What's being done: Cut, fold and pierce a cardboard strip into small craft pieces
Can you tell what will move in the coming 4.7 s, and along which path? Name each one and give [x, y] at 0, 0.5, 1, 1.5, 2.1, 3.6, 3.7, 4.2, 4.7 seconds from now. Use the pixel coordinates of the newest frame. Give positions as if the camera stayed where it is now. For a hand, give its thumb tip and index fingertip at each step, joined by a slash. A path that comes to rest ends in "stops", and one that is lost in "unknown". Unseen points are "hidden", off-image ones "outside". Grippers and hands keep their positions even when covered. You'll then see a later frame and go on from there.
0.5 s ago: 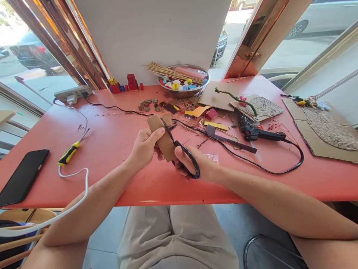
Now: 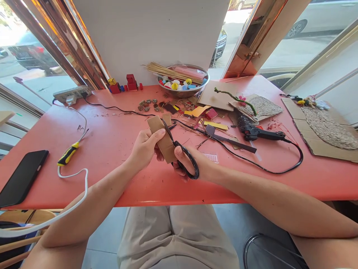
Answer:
brown cardboard strip: [163, 139] [161, 141] [165, 144] [160, 133] [169, 144] [166, 137] [167, 137] [168, 137] [161, 133]
black-handled scissors: [178, 147] [178, 148] [178, 147] [184, 137] hidden hidden hidden hidden hidden
left hand: [173, 131]/[161, 145] [167, 127]/[157, 141] [171, 128]/[160, 143] [163, 115]/[155, 132] [181, 136]/[169, 140] [165, 132]/[162, 129] [166, 132]/[162, 129] [166, 132]/[159, 129] [162, 128]/[154, 124]
right hand: [173, 146]/[175, 166] [173, 147]/[175, 166] [170, 144]/[167, 164] [181, 140]/[190, 139] [170, 141]/[171, 137] [167, 132]/[169, 127] [167, 132]/[170, 127] [166, 131]/[167, 125] [163, 129]/[164, 121]

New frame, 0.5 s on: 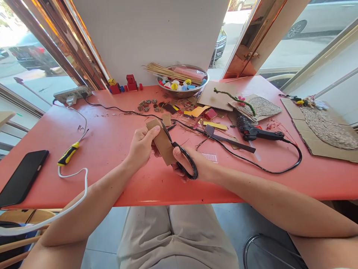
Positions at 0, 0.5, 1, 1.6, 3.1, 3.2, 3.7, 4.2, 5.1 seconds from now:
brown cardboard strip: [161, 141] [165, 144] [159, 133] [168, 144] [165, 136] [166, 137] [167, 137] [161, 132] [152, 127]
black-handled scissors: [177, 148] [178, 147] [184, 137] hidden hidden hidden hidden hidden [183, 133]
left hand: [167, 127]/[156, 140] [171, 127]/[160, 143] [163, 115]/[155, 132] [181, 136]/[169, 140] [164, 132]/[162, 129] [165, 132]/[162, 129] [166, 132]/[158, 129] [162, 127]/[154, 124] [152, 123]/[143, 120]
right hand: [172, 146]/[175, 166] [169, 144]/[167, 164] [181, 140]/[190, 139] [170, 140]/[171, 137] [166, 132]/[169, 126] [167, 132]/[169, 127] [165, 131]/[167, 124] [163, 129]/[164, 121] [153, 141]/[153, 139]

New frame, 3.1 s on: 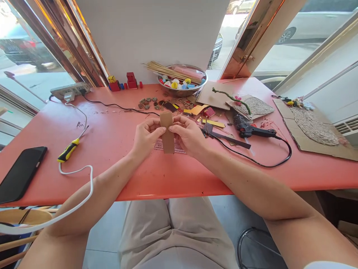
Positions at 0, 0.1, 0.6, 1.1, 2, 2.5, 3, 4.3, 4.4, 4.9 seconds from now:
brown cardboard strip: [167, 133] [168, 134] [169, 134] [163, 129] [154, 124] [154, 126] [155, 127] [167, 134] stops
left hand: [167, 128]/[164, 126] [167, 128]/[164, 126] [168, 129]/[160, 125] [164, 124]/[155, 121] [155, 120]/[145, 117] [155, 121]/[146, 117] [156, 122]/[150, 119] [172, 131]/[167, 125] stops
right hand: [169, 128]/[171, 124] [169, 128]/[171, 124] [168, 127]/[169, 122] [165, 126]/[165, 118] [155, 138]/[154, 136] [155, 141]/[152, 136] [161, 138]/[158, 130] [168, 128]/[169, 124] [167, 130]/[167, 124] [168, 131]/[168, 125]

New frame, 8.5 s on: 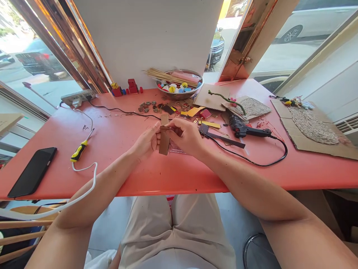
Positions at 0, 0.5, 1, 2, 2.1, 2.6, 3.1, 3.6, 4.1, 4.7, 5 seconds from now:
brown cardboard strip: [164, 140] [162, 137] [161, 131] [161, 134] [161, 132] [160, 134] [162, 133] [161, 139] stops
left hand: [163, 117]/[168, 134] [165, 123]/[166, 134] [168, 127]/[162, 132] [170, 127]/[164, 137] [167, 124]/[162, 136] [163, 119]/[163, 135] [171, 128]/[164, 135] [171, 131]/[165, 140] [172, 132]/[167, 141] [169, 135]/[161, 143] [169, 135]/[161, 142]
right hand: [166, 132]/[164, 134] [163, 125]/[163, 126] [159, 128]/[168, 125] [161, 125]/[169, 135] [160, 127]/[164, 128] [161, 128]/[157, 123] [163, 121]/[164, 130] [160, 131]/[175, 143] [159, 131]/[172, 142] [159, 128]/[172, 140] [165, 121]/[171, 136]

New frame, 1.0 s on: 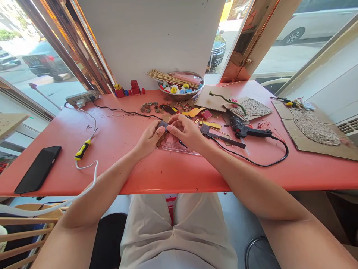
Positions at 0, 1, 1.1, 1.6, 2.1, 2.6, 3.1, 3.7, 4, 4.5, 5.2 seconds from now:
brown cardboard strip: [162, 131] [163, 134] [162, 132] [161, 133] [163, 132] [163, 138] [163, 138] [163, 137] [164, 136] [165, 137] [162, 128]
left hand: [170, 126]/[163, 132] [171, 126]/[166, 136] [168, 124]/[164, 135] [165, 119]/[165, 135] [172, 128]/[165, 135] [173, 130]/[166, 140] [173, 131]/[169, 140] [170, 134]/[162, 142] [171, 134]/[163, 142] [174, 135]/[167, 143] [173, 133]/[161, 132]
right hand: [161, 127]/[169, 125] [162, 125]/[171, 135] [161, 126]/[166, 128] [163, 128]/[158, 123] [164, 120]/[166, 130] [161, 130]/[176, 142] [160, 130]/[174, 141] [160, 127]/[173, 139] [166, 121]/[173, 136] [162, 127]/[173, 138] [165, 126]/[174, 135]

